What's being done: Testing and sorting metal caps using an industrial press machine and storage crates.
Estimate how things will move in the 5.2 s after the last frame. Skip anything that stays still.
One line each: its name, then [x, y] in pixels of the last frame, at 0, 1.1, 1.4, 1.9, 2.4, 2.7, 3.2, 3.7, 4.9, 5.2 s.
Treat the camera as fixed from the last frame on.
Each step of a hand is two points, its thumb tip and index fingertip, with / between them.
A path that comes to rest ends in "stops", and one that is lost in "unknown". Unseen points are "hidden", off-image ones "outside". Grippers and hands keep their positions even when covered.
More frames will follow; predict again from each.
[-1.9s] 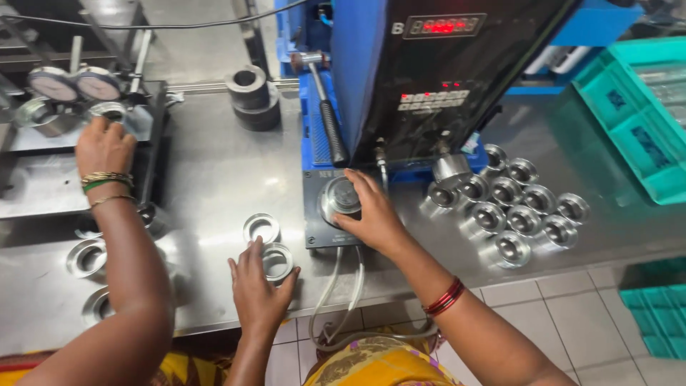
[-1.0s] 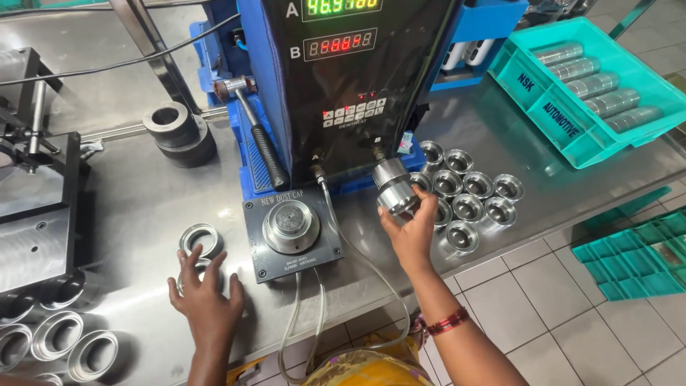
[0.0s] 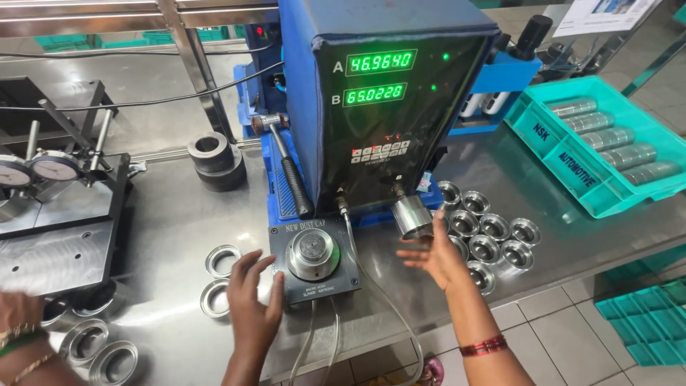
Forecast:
shiny steel cap: [218, 298] [218, 298] [218, 298] [218, 298] [218, 298] [218, 298] [218, 298] [218, 298] [218, 298] [205, 275]
shiny steel cap: [312, 249] [258, 292] [257, 284] [241, 272] [236, 261] [236, 261] [236, 261] [236, 261] [236, 261] [235, 245]
shiny steel cap: [413, 218] [314, 246] [310, 248] [310, 248] [310, 248] [310, 248] [310, 248] [310, 248] [245, 300] [244, 275]
shiny steel cap: [479, 278] [479, 278] [469, 272] [427, 246] [415, 218] [416, 220] [409, 214] [410, 221] [310, 249] [310, 249]
shiny steel cap: [456, 248] [456, 248] [456, 248] [456, 248] [456, 248] [456, 248] [456, 248] [456, 248] [437, 246] [441, 277]
left hand: [279, 276]/[272, 260] [277, 308]/[247, 268] [277, 307]/[257, 261] [261, 283]/[233, 258] [245, 284]/[239, 276] [244, 283]/[241, 276] [242, 279]/[241, 273] [295, 270]/[276, 246] [272, 318]/[246, 287] [268, 287]/[247, 260]
right hand: [432, 217]/[414, 223] [315, 271]/[326, 225] [446, 278]/[484, 256] [412, 259]/[442, 238] [395, 229]/[433, 216] [399, 233]/[436, 223] [428, 216]/[420, 221] [414, 222]/[414, 224] [424, 274]/[444, 246] [426, 289]/[449, 261]

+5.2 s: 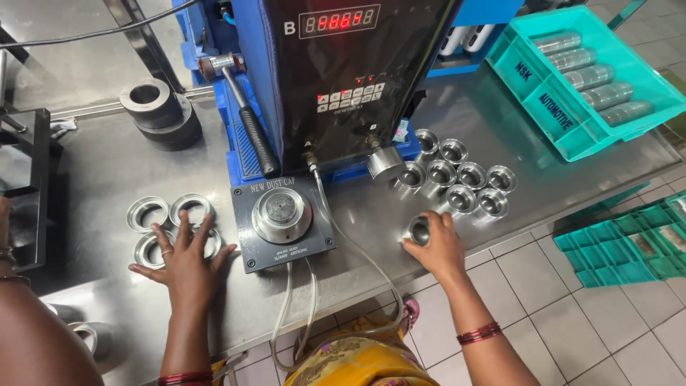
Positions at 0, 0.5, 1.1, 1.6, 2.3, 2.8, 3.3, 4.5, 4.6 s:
shiny steel cap: [153, 251] [123, 247] stops
shiny steel cap: [191, 211] [171, 199] stops
shiny steel cap: [204, 244] [178, 234] stops
shiny steel cap: [281, 210] [281, 210] [281, 210] [280, 204] [205, 293] [188, 250] [177, 251] stops
shiny steel cap: [420, 229] [394, 167] [390, 181] [387, 218] [279, 210] [279, 210] [279, 210] [290, 204] [287, 193]
shiny steel cap: [411, 175] [411, 175] [411, 175] [411, 175] [411, 175] [408, 209] [387, 171] [399, 186] [401, 199]
left hand: [237, 252]/[212, 225] [216, 251]/[204, 239] [219, 243]/[204, 218] [300, 223]/[259, 162] [232, 293]/[182, 267] [208, 258]/[202, 227] [190, 270]/[197, 247] [303, 219]/[268, 170] [301, 219]/[268, 169]
right hand: [405, 242]/[428, 213] [373, 179]/[414, 164] [393, 182]/[406, 172] [385, 215]/[376, 200] [351, 210]/[358, 188] [392, 217]/[416, 191] [367, 184]/[408, 166] [398, 187]/[402, 182] [399, 201]/[400, 189]

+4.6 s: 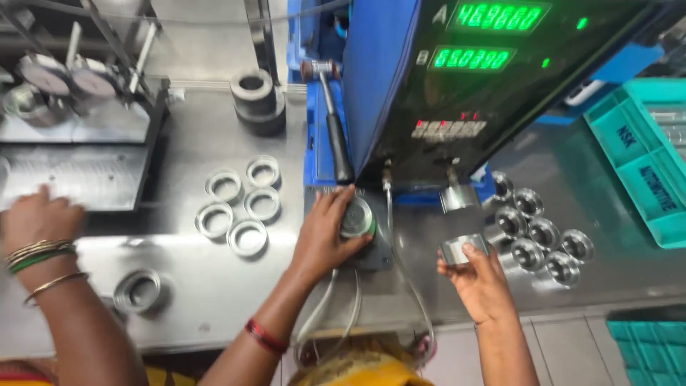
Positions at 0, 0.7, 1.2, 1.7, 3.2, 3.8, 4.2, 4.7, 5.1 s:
shiny steel cap: [248, 237] [248, 237] [242, 230] [229, 221] stops
shiny steel cap: [355, 217] [273, 287] [274, 257] [268, 236] stops
shiny steel cap: [464, 250] [345, 225] [344, 229] [344, 229] [352, 223] [260, 289] [248, 252] [223, 259] [223, 259]
shiny steel cap: [527, 255] [527, 255] [522, 267] [457, 232] [428, 253] [346, 227] stops
shiny steel cap: [510, 223] [510, 223] [510, 223] [510, 223] [510, 223] [510, 223] [507, 259] [460, 229] [464, 215]
left hand: [368, 246]/[350, 192] [295, 292]/[260, 255] [293, 274]/[266, 232] [282, 257]/[269, 240] [364, 246]/[348, 195] [282, 300]/[244, 267] [268, 265]/[265, 242] [287, 258]/[286, 245] [280, 262]/[281, 249]
right hand: [466, 253]/[467, 241] [333, 246]/[352, 201] [492, 287]/[521, 275] [433, 244]/[475, 228] [423, 267]/[427, 231] [362, 241]/[377, 203] [489, 269]/[518, 252] [435, 240]/[480, 227] [473, 222]/[477, 218]

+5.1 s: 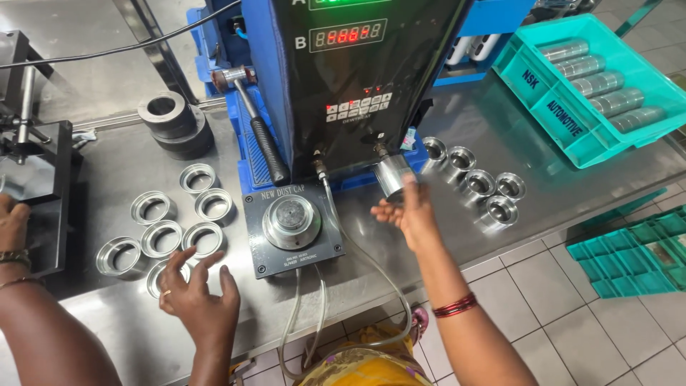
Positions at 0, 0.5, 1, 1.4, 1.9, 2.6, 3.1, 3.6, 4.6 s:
shiny steel cap: [166, 279] [166, 279] [166, 279] [166, 279] [161, 281] [137, 288] stops
shiny steel cap: [290, 216] [290, 216] [284, 209] [209, 268] [220, 278] [182, 292] [182, 292] [182, 292] hidden
shiny steel cap: [394, 178] [389, 183] [382, 219] [285, 216] [283, 216] [284, 223] [284, 223] [284, 223] [209, 283]
shiny steel cap: [502, 210] [502, 210] [502, 210] [502, 210] [502, 210] [412, 206] [398, 177] [385, 181] [282, 220]
left hand: [226, 273]/[222, 259] [271, 246]/[256, 226] [305, 225]/[268, 177] [245, 267]/[196, 238] [247, 288]/[221, 262] [231, 264]/[227, 249] [227, 271]/[226, 256] [251, 251]/[233, 231] [239, 285]/[198, 257]
right hand: [401, 182]/[409, 178] [406, 179]/[396, 183] [385, 220]/[375, 195] [275, 241]/[282, 191] [294, 247]/[303, 190] [397, 218]/[420, 197] [401, 180]/[409, 178] [403, 179]/[393, 187] [270, 243]/[278, 195]

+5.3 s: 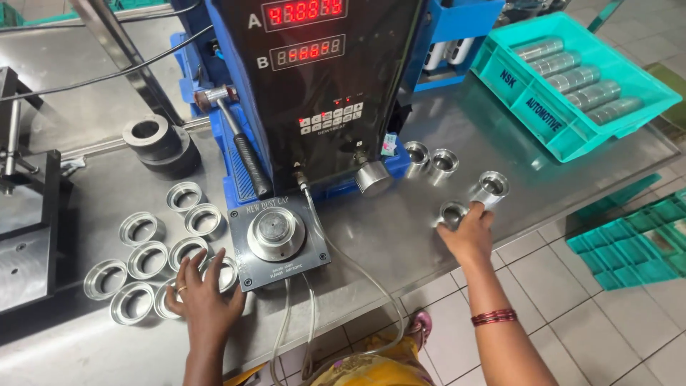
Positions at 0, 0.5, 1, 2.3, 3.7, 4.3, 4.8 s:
shiny steel cap: [169, 300] hidden hidden hidden [141, 302] stops
shiny steel cap: [274, 228] [274, 228] [274, 228] [191, 285] hidden hidden [156, 324]
shiny steel cap: [452, 216] [379, 190] [370, 185] [262, 234] [273, 237] stops
shiny steel cap: [492, 184] [492, 184] [492, 184] [492, 184] [377, 193] [375, 194] [379, 189]
left hand: [244, 285]/[225, 255] [226, 269]/[207, 251] [213, 267]/[203, 253] [220, 287]/[159, 260] [240, 317]/[216, 288] [219, 313]/[211, 291] [304, 257]/[255, 209]
right hand: [439, 225]/[471, 205] [361, 208]/[397, 184] [380, 191]/[385, 188] [253, 258]/[256, 207] [356, 208]/[393, 185] [356, 208]/[378, 179] [370, 190]/[387, 178]

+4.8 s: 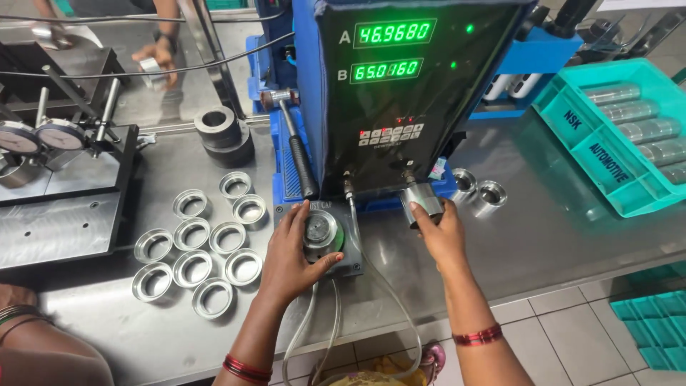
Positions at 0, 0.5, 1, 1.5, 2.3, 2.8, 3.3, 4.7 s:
shiny steel cap: [318, 229] [318, 228] [239, 295] [256, 298] [244, 292] [250, 291] [248, 291] hidden
shiny steel cap: [422, 204] [432, 252] [307, 226] [318, 227] stops
shiny steel cap: [491, 194] [491, 194] [491, 194] [491, 194] [470, 244] [432, 227] [425, 207] [426, 200]
left hand: [342, 256]/[304, 200] [331, 248]/[307, 196] [261, 308]/[229, 261] [278, 308]/[257, 261] [261, 305]/[251, 254] [270, 289]/[252, 257] [268, 287]/[249, 259] [207, 269]/[225, 245]
right hand: [416, 203]/[434, 195] [426, 246]/[428, 229] [291, 248]/[302, 196] [405, 215]/[408, 200] [454, 253]/[486, 229] [411, 238]/[446, 217] [403, 222]/[446, 208] [429, 211]/[446, 200]

